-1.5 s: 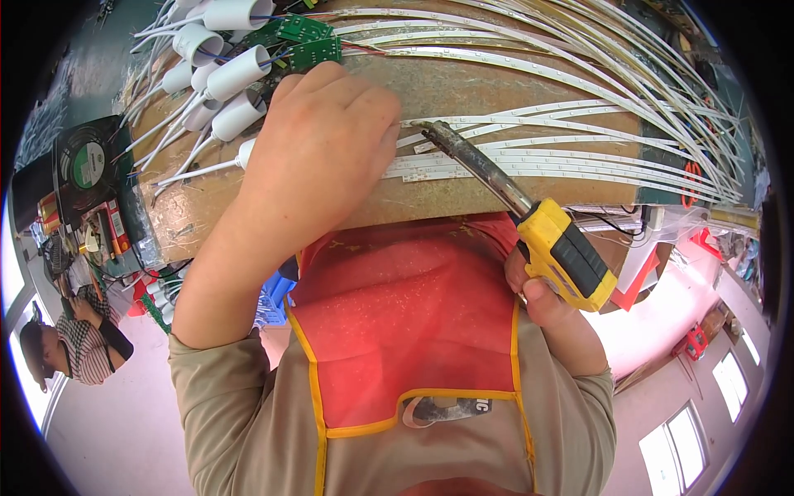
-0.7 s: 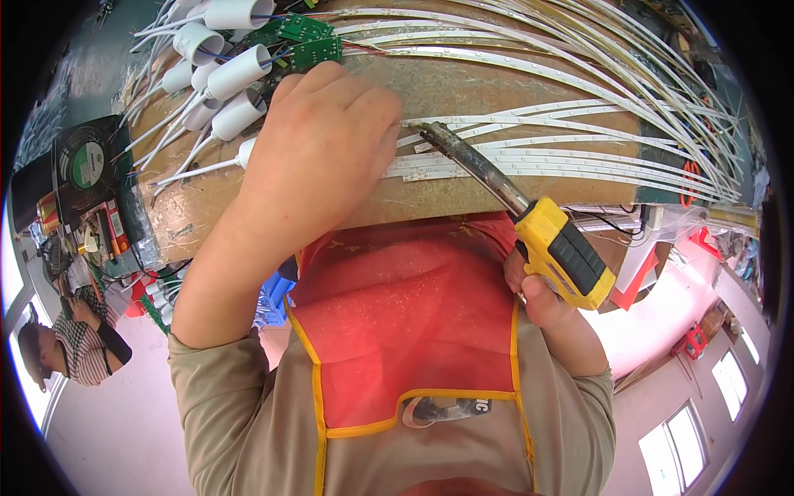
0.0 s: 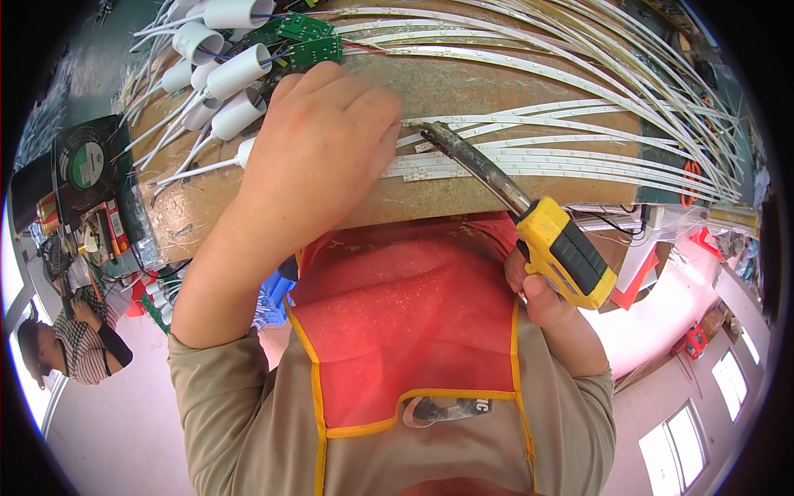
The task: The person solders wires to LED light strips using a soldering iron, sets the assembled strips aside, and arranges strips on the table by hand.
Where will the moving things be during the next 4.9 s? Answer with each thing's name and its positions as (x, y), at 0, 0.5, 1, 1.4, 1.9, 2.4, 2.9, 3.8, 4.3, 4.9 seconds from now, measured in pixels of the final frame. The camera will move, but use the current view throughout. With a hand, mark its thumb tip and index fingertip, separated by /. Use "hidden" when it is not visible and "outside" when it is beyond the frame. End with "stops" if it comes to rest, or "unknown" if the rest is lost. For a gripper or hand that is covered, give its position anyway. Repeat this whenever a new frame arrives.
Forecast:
yellow soldering gun: (546, 231) (547, 230) (547, 228) (547, 229) (547, 231) (543, 229) (568, 219) (709, 97) (553, 249) (546, 262)
right hand: (516, 282)/(515, 244) (516, 282)/(514, 241) (516, 281)/(513, 238) (516, 282)/(511, 242) (517, 283)/(513, 244) (513, 281)/(508, 259) (531, 275)/(525, 247) (677, 116)/(659, 74) (513, 298)/(520, 285) (502, 303)/(514, 293)

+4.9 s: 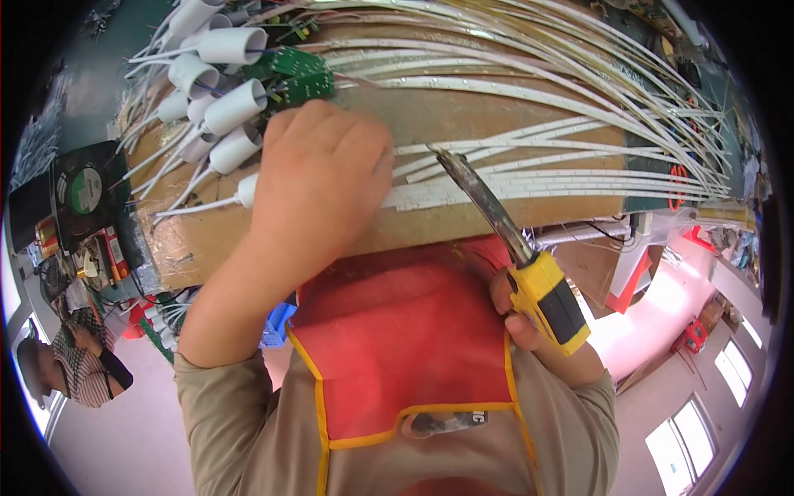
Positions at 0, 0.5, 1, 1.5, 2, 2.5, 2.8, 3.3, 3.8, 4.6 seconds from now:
yellow soldering gun: (536, 278) (538, 282) (529, 290) (525, 285) (523, 278) (522, 275) (522, 274) (526, 275) (573, 264) (641, 192)
right hand: (494, 320)/(506, 310) (496, 325)/(504, 306) (488, 330)/(489, 294) (486, 328)/(483, 292) (484, 325)/(484, 286) (482, 324)/(484, 287) (482, 322)/(485, 286) (486, 318)/(496, 309) (527, 315)/(525, 272) (596, 250)/(590, 159)

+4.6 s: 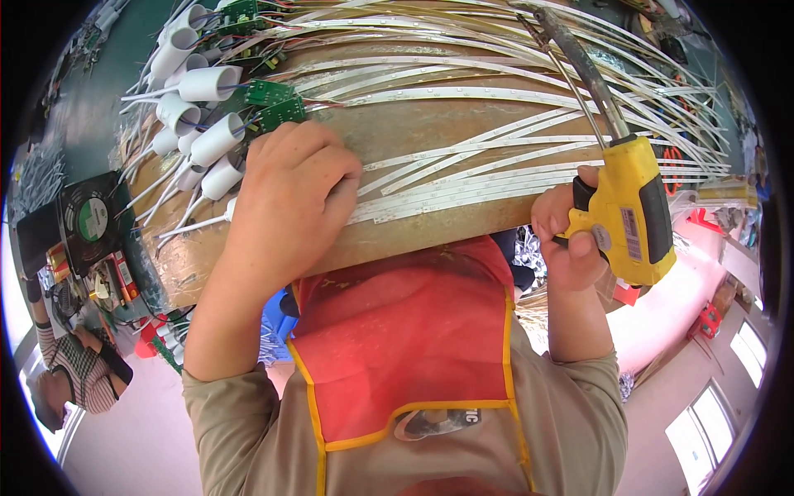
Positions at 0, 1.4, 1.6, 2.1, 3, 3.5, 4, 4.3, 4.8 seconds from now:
yellow soldering gun: (624, 180) (633, 167) (633, 166) (642, 185) (629, 168) (638, 172) (625, 184) (567, 186) (558, 231)
white socket with cable and circuit board: (231, 211) (229, 213) (228, 213) (202, 81) (217, 103) stops
white LED strip: (521, 141) (521, 141) (521, 141) (505, 90) hidden hidden hidden hidden hidden
white socket with cable and circuit board: hidden hidden hidden hidden hidden (199, 222) (195, 265) (195, 264) (206, 255)
left hand: (345, 178)/(346, 174) (324, 205)/(353, 175) (322, 204)/(350, 177) (274, 136)/(309, 87) outside (182, 229)/(188, 186) (283, 230)/(283, 201) (280, 229)/(281, 214) (294, 225)/(301, 211)
right hand: (578, 246)/(571, 152) (603, 230)/(580, 148) (603, 231)/(581, 148) (610, 238)/(593, 155) (596, 220)/(580, 149) (608, 222)/(592, 149) (577, 249)/(573, 155) (511, 261)/(520, 159) (507, 320)/(494, 240)

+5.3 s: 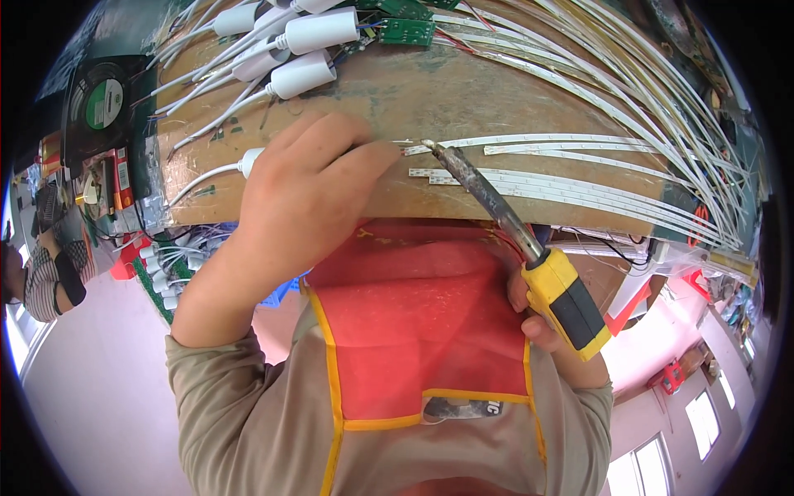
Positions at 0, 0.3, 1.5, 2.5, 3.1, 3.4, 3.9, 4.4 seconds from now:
right hand: (509, 326)/(507, 283) (509, 321)/(504, 284) (507, 311)/(518, 307) (511, 309)/(522, 310) (515, 316)/(524, 309) (520, 314)/(527, 307) (519, 310)/(526, 306) (516, 308)/(526, 304)

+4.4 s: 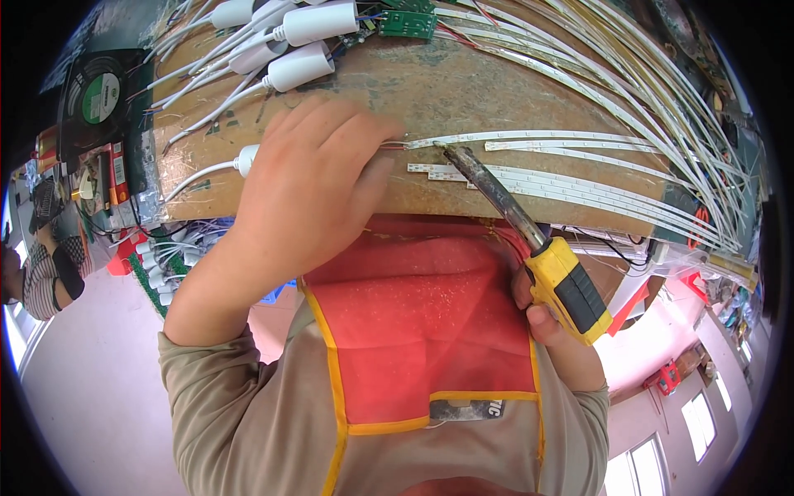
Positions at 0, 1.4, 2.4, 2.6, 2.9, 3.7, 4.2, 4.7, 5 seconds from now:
yellow soldering gun: (555, 267) (540, 268) (685, 225) (687, 224) (687, 221) (691, 218) (683, 210) (676, 203) (681, 201)
white socket with cable and circuit board: (247, 160) (246, 154) (248, 156) (248, 156) (246, 155) (252, 150) outside outside outside
white LED strip: (552, 135) (552, 135) (552, 135) (552, 135) (552, 135) (554, 134) (579, 110) stops
left hand: (375, 156)/(385, 140) (389, 148)/(389, 137) (391, 149)/(384, 142) (393, 148)/(385, 142) (389, 149)/(385, 139) (294, 160)/(308, 130) outside unknown
right hand: (515, 306)/(524, 302) (505, 312)/(502, 277) (652, 266)/(648, 192) (654, 264)/(648, 187) (653, 261)/(648, 185) (661, 260)/(651, 185) (663, 252)/(647, 182) (652, 244)/(639, 175) (656, 244)/(642, 173)

